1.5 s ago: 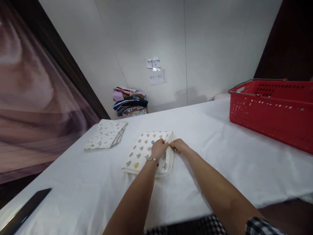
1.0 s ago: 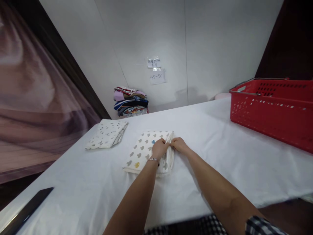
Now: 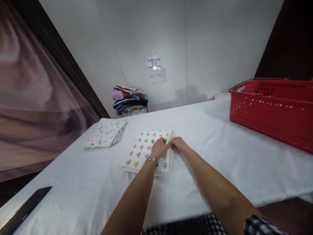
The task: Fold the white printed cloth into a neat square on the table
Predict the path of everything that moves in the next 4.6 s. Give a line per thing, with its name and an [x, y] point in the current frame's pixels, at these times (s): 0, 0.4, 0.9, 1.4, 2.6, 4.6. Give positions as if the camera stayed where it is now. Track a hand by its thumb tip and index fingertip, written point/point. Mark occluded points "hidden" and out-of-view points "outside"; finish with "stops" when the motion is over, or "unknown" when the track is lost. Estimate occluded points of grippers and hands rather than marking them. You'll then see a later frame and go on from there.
left hand: [169, 145]/[166, 144] [167, 144]/[166, 144] [167, 143]/[166, 143] [167, 144]/[166, 143] [164, 145]/[163, 138] [145, 137]/[141, 136]

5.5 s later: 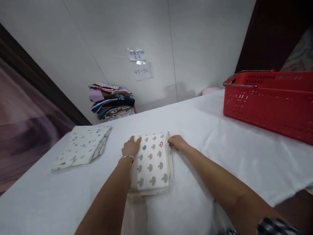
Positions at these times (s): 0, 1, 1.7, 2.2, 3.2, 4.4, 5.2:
left hand: [140, 137]/[134, 136] [163, 152]/[161, 152] [166, 153]/[160, 151] [159, 152]/[158, 151] [160, 152]/[159, 151] [140, 157]/[133, 152] [163, 156]/[157, 153]
right hand: [169, 142]/[172, 142] [167, 140]/[167, 141] [166, 144]/[166, 144] [164, 149]/[163, 146] [163, 160]/[164, 141] [161, 169]/[167, 146] [167, 173]/[169, 152]

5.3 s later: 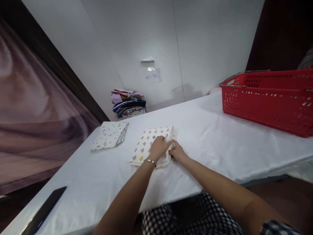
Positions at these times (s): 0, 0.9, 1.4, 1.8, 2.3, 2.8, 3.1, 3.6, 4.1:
left hand: [169, 141]/[165, 139] [162, 142]/[162, 141] [161, 142]/[162, 141] [161, 142]/[162, 141] [163, 142]/[163, 143] [168, 134]/[165, 134] [166, 137]/[164, 132] [175, 144]/[171, 136] [175, 145]/[170, 135]
right hand: [169, 153]/[172, 140] [169, 137]/[174, 129] [170, 135]/[174, 128] [172, 133]/[170, 133] [175, 130]/[173, 131] [176, 130]/[175, 131] [178, 129]/[177, 129] [178, 129]/[176, 130] [173, 127]/[171, 122]

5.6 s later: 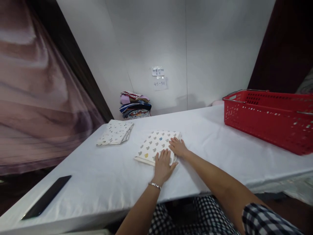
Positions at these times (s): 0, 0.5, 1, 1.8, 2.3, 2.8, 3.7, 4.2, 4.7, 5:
left hand: [176, 162]/[171, 151] [158, 159]/[157, 154] [145, 156]/[142, 151] [141, 154]/[137, 152] [149, 158]/[147, 166] [151, 159]/[150, 161] [153, 160]/[151, 162] [152, 159]/[150, 162] [152, 159]/[151, 162] [152, 158]/[151, 159]
right hand: [170, 146]/[168, 142] [166, 152]/[165, 147] [163, 152]/[163, 148] [175, 145]/[179, 139] [184, 137]/[183, 128] [162, 139]/[163, 134] [161, 135]/[163, 132] [151, 142]/[151, 138] [181, 162]/[178, 153] [189, 153]/[191, 147]

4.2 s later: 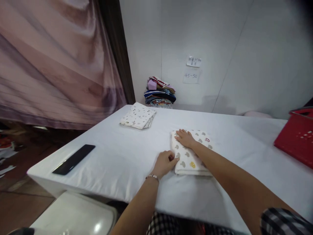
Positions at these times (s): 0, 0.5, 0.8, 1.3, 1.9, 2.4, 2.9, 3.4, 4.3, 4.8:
folded white cloth with gray mouse-head print: [193, 151] [193, 151] [197, 151] [198, 152] [210, 154] stops
left hand: [178, 159]/[174, 160] [179, 158]/[175, 160] [179, 158]/[175, 157] [182, 155]/[172, 150] [194, 165]/[192, 161] [180, 147]/[178, 138] [177, 143]/[179, 139] [192, 143]/[191, 136] [192, 147]/[190, 139] [192, 147]/[190, 139]
right hand: [176, 137]/[175, 132] [213, 175]/[210, 162] [226, 167]/[226, 159] [215, 159]/[218, 150] [232, 149]/[235, 146] [203, 161]/[201, 152] [204, 161]/[201, 152] [203, 161]/[201, 151] [201, 136]/[202, 130] [198, 134]/[197, 129]

